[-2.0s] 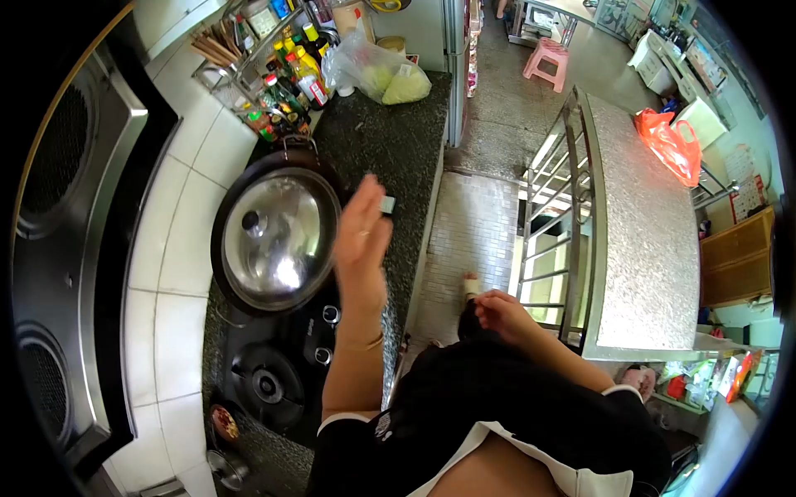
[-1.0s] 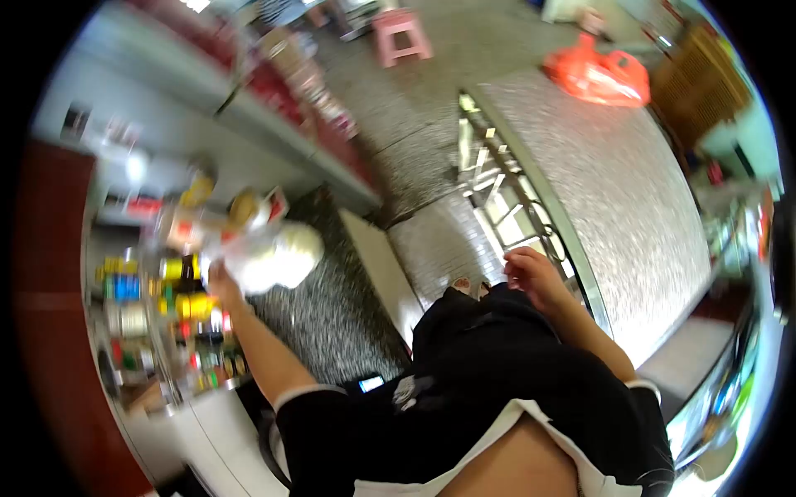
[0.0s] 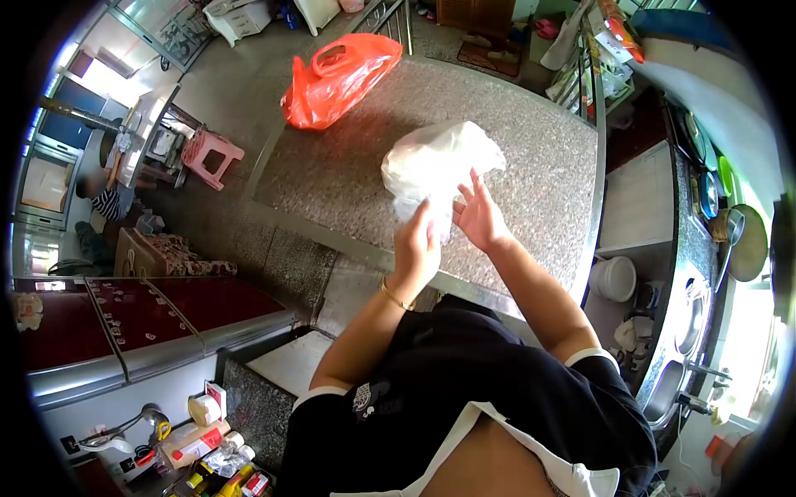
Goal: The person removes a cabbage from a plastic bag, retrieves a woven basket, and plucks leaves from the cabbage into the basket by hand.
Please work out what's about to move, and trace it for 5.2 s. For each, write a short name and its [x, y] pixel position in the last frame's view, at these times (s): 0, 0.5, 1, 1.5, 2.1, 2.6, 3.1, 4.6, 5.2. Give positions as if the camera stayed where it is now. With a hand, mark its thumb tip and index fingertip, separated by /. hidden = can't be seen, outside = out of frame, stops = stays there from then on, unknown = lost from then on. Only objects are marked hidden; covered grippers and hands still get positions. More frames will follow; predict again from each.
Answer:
clear plastic bag: [438, 170] [445, 148] [395, 110] [392, 141] [453, 159] [446, 164] [432, 158] [380, 216] [241, 428]
cabbage head: [429, 162] [430, 142] [415, 141] [416, 189] [482, 193] [472, 201] [456, 209] [503, 217] [443, 161]
left hand: [440, 217]/[430, 195] [425, 226]/[436, 214] [395, 163]/[380, 121] [361, 189]/[344, 155] [81, 260]/[70, 237] [56, 328]/[39, 300] [50, 308]/[33, 289] [400, 229]/[393, 211] [220, 432]/[217, 435]
right hand: [481, 176]/[470, 168] [437, 262]/[430, 240] [428, 195]/[419, 168] [418, 185]/[414, 164] [475, 223]/[500, 181] [472, 229]/[486, 192] [451, 224]/[471, 199] [530, 213]/[510, 193] [441, 153]/[445, 138]

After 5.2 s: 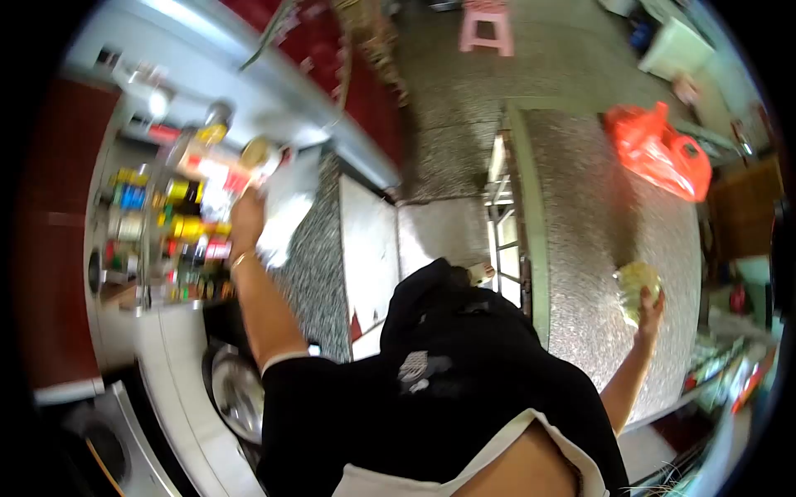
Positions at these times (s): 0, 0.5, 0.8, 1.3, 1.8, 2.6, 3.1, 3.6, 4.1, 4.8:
clear plastic bag: [284, 217] hidden hidden hidden hidden hidden hidden hidden hidden [239, 244]
cabbage head: [637, 292] [636, 306] [617, 318] [599, 332] stops
left hand: [261, 196]/[255, 193] [447, 135]/[453, 105] [603, 320]/[638, 283] [633, 319]/[660, 297] [632, 292]/[644, 288] [544, 484]/[548, 479] [556, 495]/[559, 490] [566, 472]/[568, 464] [555, 465]/[557, 459] outside
right hand: [645, 289]/[652, 281] [621, 303]/[659, 312] [589, 413]/[609, 426] outside outside outside outside outside unknown

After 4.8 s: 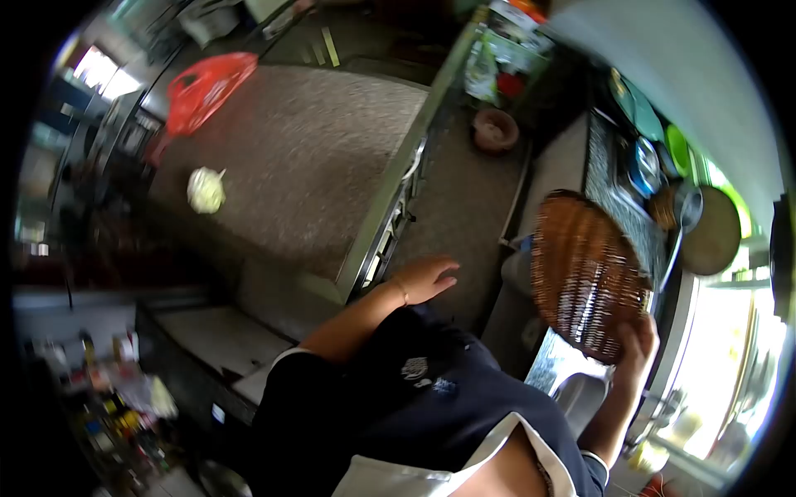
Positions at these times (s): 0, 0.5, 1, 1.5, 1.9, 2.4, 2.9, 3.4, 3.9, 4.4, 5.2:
cabbage head: [205, 190] [205, 190] [202, 189] [199, 162] [202, 155] [220, 161] [229, 165] [248, 186] [265, 182] [259, 187] [256, 172]
woven bamboo basket: [588, 276] [333, 158] [303, 137] [271, 136] [288, 155] [248, 175] stops
small torn cabbage leaf: hidden hidden hidden hidden hidden hidden hidden [208, 145] [231, 155] [227, 153] [219, 154]
left hand: [453, 282]/[455, 268] [291, 297]/[287, 287] [192, 179]/[196, 186] [200, 179]/[197, 142] [200, 175]/[206, 135] [214, 180]/[203, 135] [211, 177]/[211, 166] [198, 142]/[222, 132] [228, 156]/[235, 147] [217, 145]/[232, 146] [218, 151]/[225, 147]
right hand: [620, 324]/[621, 309] [357, 219]/[343, 209] [302, 200]/[296, 189] [243, 162]/[268, 133] [248, 207]/[260, 175] [226, 166]/[258, 153] [240, 177]/[255, 165] [247, 192]/[267, 179] [274, 188]/[279, 169] [247, 186]/[283, 167] [261, 158]/[266, 155]

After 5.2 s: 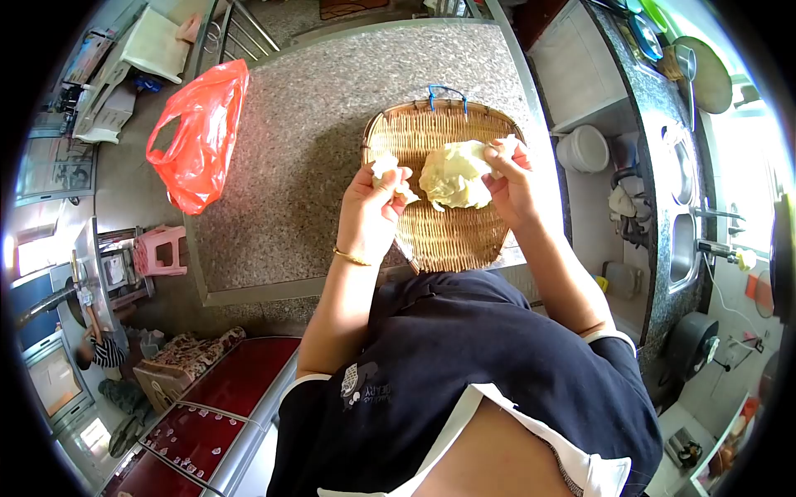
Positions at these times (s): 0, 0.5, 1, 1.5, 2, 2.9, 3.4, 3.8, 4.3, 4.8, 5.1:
cabbage head: [456, 175] [456, 175] [456, 175] [447, 181] [446, 187] [272, 284] [187, 382] [154, 397] [100, 354] [77, 295] [71, 259]
woven bamboo basket: [445, 184] [445, 184] [445, 184] [445, 184] [445, 184] [428, 178] [229, 258] [165, 276] [101, 228] [97, 192] [93, 176]
small torn cabbage leaf: [392, 176] hidden hidden hidden hidden [383, 176] [212, 289] [159, 298] [108, 236] [96, 190] [92, 173]
small torn cabbage leaf: [502, 153] [474, 235] [493, 157] hidden hidden [419, 210] [244, 289] [178, 296] [105, 224] [100, 201] [95, 184]
left hand: [391, 173]/[393, 162] [426, 227]/[439, 213] [416, 193]/[417, 165] [452, 201]/[434, 142] [433, 210]/[420, 144] [244, 300]/[269, 243] [187, 401]/[176, 358] [160, 413]/[145, 385] [103, 367]/[98, 347] [73, 310]/[77, 295] [71, 268]/[72, 254]
right hand: [492, 152]/[496, 146] [460, 238]/[456, 231] [481, 165]/[491, 138] [445, 208]/[459, 152] [498, 145]/[483, 124] [494, 198]/[491, 177] [268, 244]/[255, 222] [171, 262]/[171, 258] [104, 220]/[104, 208] [96, 193]/[98, 183] [91, 169]/[94, 161]

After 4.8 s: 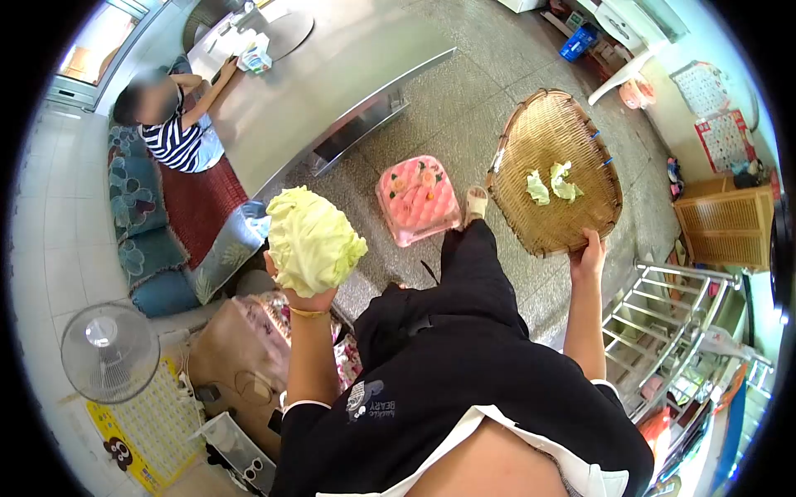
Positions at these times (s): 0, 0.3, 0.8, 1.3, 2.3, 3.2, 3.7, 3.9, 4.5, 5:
cabbage head: [312, 242] [370, 126] [375, 78] [368, 125] [409, 153] [402, 152] [394, 154] [398, 152] stops
woven bamboo basket: [555, 173] [533, 83] [517, 99] [497, 147] [429, 170] stops
small torn cabbage leaf: [563, 183] [542, 80] [520, 90] [498, 138] hidden hidden [418, 133] stops
small torn cabbage leaf: [537, 188] [521, 97] [505, 109] [486, 158] hidden hidden [432, 157] stops
left hand: [257, 254]/[295, 211] [344, 127]/[379, 104] [357, 69]/[387, 63] [358, 117]/[381, 110] [396, 153]/[402, 143] [413, 169]/[390, 137] [401, 172]/[374, 139] [410, 170]/[382, 136] [411, 174]/[390, 137] [412, 169]/[392, 134]
right hand: [584, 229]/[592, 216] [573, 111]/[577, 105] [547, 108]/[552, 107] [521, 155]/[528, 150] [428, 156]/[427, 142] [413, 149]/[412, 142] [431, 140]/[428, 140] [422, 151]/[422, 140] [409, 151]/[407, 146] [440, 123]/[434, 124]

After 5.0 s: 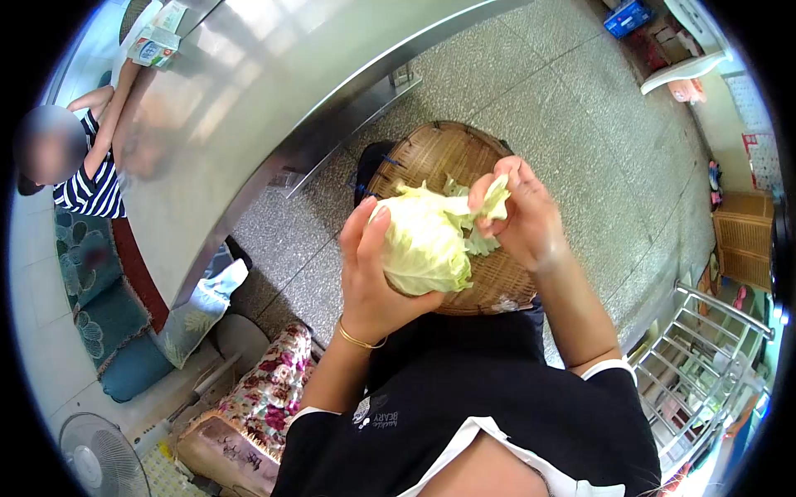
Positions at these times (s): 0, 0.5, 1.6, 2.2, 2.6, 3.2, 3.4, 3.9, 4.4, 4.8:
cabbage head: [420, 242] [388, 243] [373, 257] [371, 245] [370, 248] [386, 275] [400, 270] [352, 258] [365, 248] [363, 247]
large cabbage leaf: [479, 203] [467, 210] [449, 211] [455, 196] [447, 207] [453, 252] [471, 248] [520, 220] [509, 214] [495, 224]
left hand: [439, 277]/[389, 209] [424, 286]/[341, 196] [413, 323]/[306, 216] [389, 294]/[304, 207] [388, 306]/[306, 208] [379, 279]/[334, 214] [407, 273]/[361, 222] [306, 301]/[285, 212] [367, 302]/[303, 202] [371, 304]/[301, 201]
right hand: [516, 167]/[499, 171] [544, 169]/[551, 179] [503, 218]/[503, 206] [514, 182]/[508, 172] [512, 187]/[508, 188] [482, 235]/[462, 211] [451, 234]/[438, 220] [528, 202]/[519, 190] [513, 215]/[515, 181] [508, 226]/[507, 161]

